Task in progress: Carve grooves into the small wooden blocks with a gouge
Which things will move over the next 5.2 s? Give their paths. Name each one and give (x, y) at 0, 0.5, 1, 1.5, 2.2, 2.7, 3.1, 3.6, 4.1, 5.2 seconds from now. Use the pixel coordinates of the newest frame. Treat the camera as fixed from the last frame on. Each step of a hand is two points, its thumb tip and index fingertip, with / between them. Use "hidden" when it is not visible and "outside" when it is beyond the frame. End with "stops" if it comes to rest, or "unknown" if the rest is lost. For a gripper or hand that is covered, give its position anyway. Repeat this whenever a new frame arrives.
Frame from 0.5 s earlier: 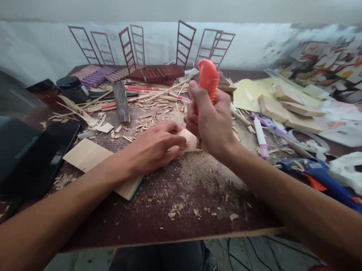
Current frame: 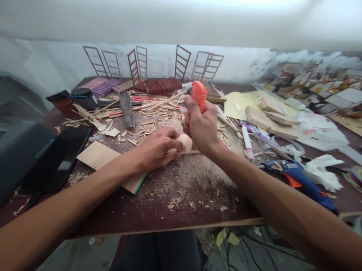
orange utility knife: (198, 102) (212, 111) (216, 121) (207, 113) (206, 100) (203, 99) (202, 98) (196, 101) (192, 102) (198, 103)
right hand: (187, 90)/(183, 113) (198, 110)/(181, 119) (202, 112)/(202, 129) (190, 100)/(199, 123) (190, 86)/(200, 110) (186, 87)/(198, 107) (187, 87)/(199, 108) (181, 89)/(192, 109) (180, 89)/(189, 112) (187, 87)/(191, 110)

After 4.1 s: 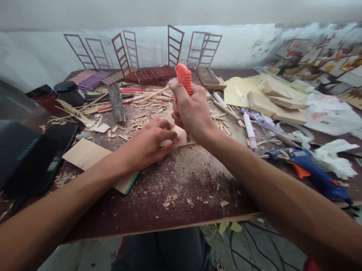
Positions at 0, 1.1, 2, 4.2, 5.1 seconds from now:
orange utility knife: (184, 86) (191, 86) (194, 83) (199, 81) (207, 85)
right hand: (168, 68)/(182, 98) (175, 65)/(184, 96) (176, 67)/(189, 96) (182, 67)/(191, 98) (194, 60)/(202, 89)

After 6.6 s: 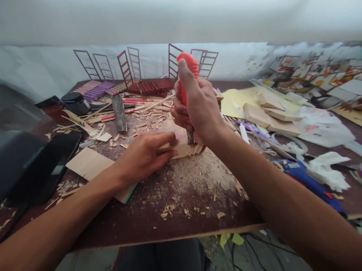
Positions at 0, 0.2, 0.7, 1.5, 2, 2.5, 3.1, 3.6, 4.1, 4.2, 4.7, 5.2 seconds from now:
orange utility knife: (186, 90) (184, 90) (188, 90) (200, 109) (212, 114) stops
small grooved wooden block with knot: (180, 147) (181, 147) (177, 142) (166, 142) (172, 139) (171, 144) (171, 146) stops
small carving gouge: hidden hidden (204, 135) (203, 132) (203, 130) (197, 143) (193, 144) (191, 144) (188, 144) (188, 145) stops
left hand: (175, 152)/(174, 150) (175, 152)/(174, 152) (172, 148)/(169, 134) (171, 155)/(155, 144) (205, 187)/(187, 177) (219, 188)/(197, 187) (215, 184)/(196, 185) (214, 186)/(196, 186) (206, 184)/(196, 188) (208, 183)/(196, 188) (211, 182)/(196, 187) (223, 203)/(196, 197)
right hand: (181, 34)/(187, 94) (179, 34)/(184, 96) (174, 82)/(185, 98) (195, 126)/(197, 130) (208, 133)/(209, 140) (205, 145)/(216, 151) (208, 142)/(207, 145) (208, 141)/(199, 144) (205, 142)/(196, 146) (208, 143)/(201, 149) (190, 143)/(206, 150) (211, 147)/(209, 151)

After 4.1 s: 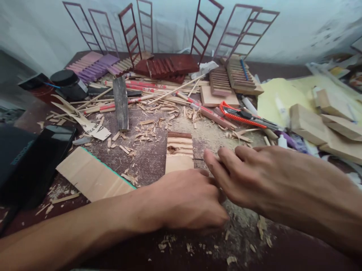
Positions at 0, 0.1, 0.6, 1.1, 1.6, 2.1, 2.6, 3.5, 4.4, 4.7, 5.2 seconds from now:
small carving gouge: (203, 159) (202, 158) (205, 159) (207, 164) (207, 165) (206, 166) (208, 165) (208, 167) (206, 164) (208, 161) (206, 164)
left hand: (218, 215)/(203, 216) (221, 216)/(204, 216) (226, 220)/(204, 217) (241, 264)/(203, 234) (218, 239)/(201, 228) (215, 233)/(201, 226) (228, 253)/(204, 230) (219, 238)/(204, 232) (227, 249)/(207, 234) (230, 254)/(201, 235) (225, 249)/(204, 235)
right hand: (229, 167)/(213, 164) (232, 165)/(219, 167) (206, 161)/(227, 173) (236, 175)/(232, 180) (224, 171)/(234, 182) (211, 172)/(239, 186) (217, 172)/(243, 187) (207, 172)/(241, 184) (203, 168)/(232, 179) (248, 164)/(241, 169) (202, 174)/(236, 183)

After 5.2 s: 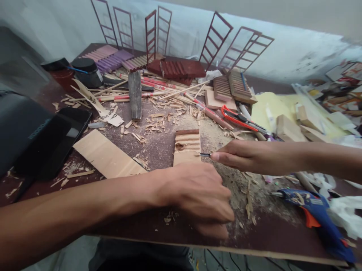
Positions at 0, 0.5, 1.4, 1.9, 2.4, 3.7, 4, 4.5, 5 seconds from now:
small carving gouge: (209, 154) (209, 154) (207, 157) (205, 155) (204, 156) (199, 156) (204, 153) (209, 156) (203, 157)
left hand: (220, 223)/(203, 212) (225, 227)/(201, 213) (222, 224)/(203, 211) (221, 221)/(202, 210) (225, 219)/(205, 211) (223, 217)/(206, 210) (221, 218)/(202, 210) (222, 219)/(203, 209) (228, 220)/(212, 215)
right hand: (208, 160)/(233, 171) (236, 155)/(236, 165) (209, 158)/(228, 173) (229, 156)/(232, 164) (209, 159)/(232, 173) (214, 160)/(226, 171) (207, 157)/(231, 170) (230, 162)/(232, 169) (213, 160)/(230, 172)

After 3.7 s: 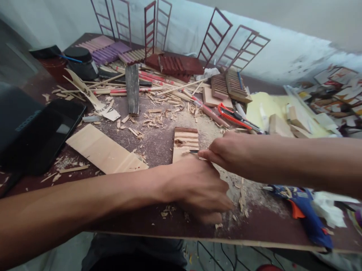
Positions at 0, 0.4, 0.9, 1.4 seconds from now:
small carving gouge: (197, 152) (203, 149) (207, 152) (201, 153)
right hand: (212, 156)/(223, 166) (206, 153)/(228, 165) (227, 157)/(229, 164) (211, 156)/(227, 167)

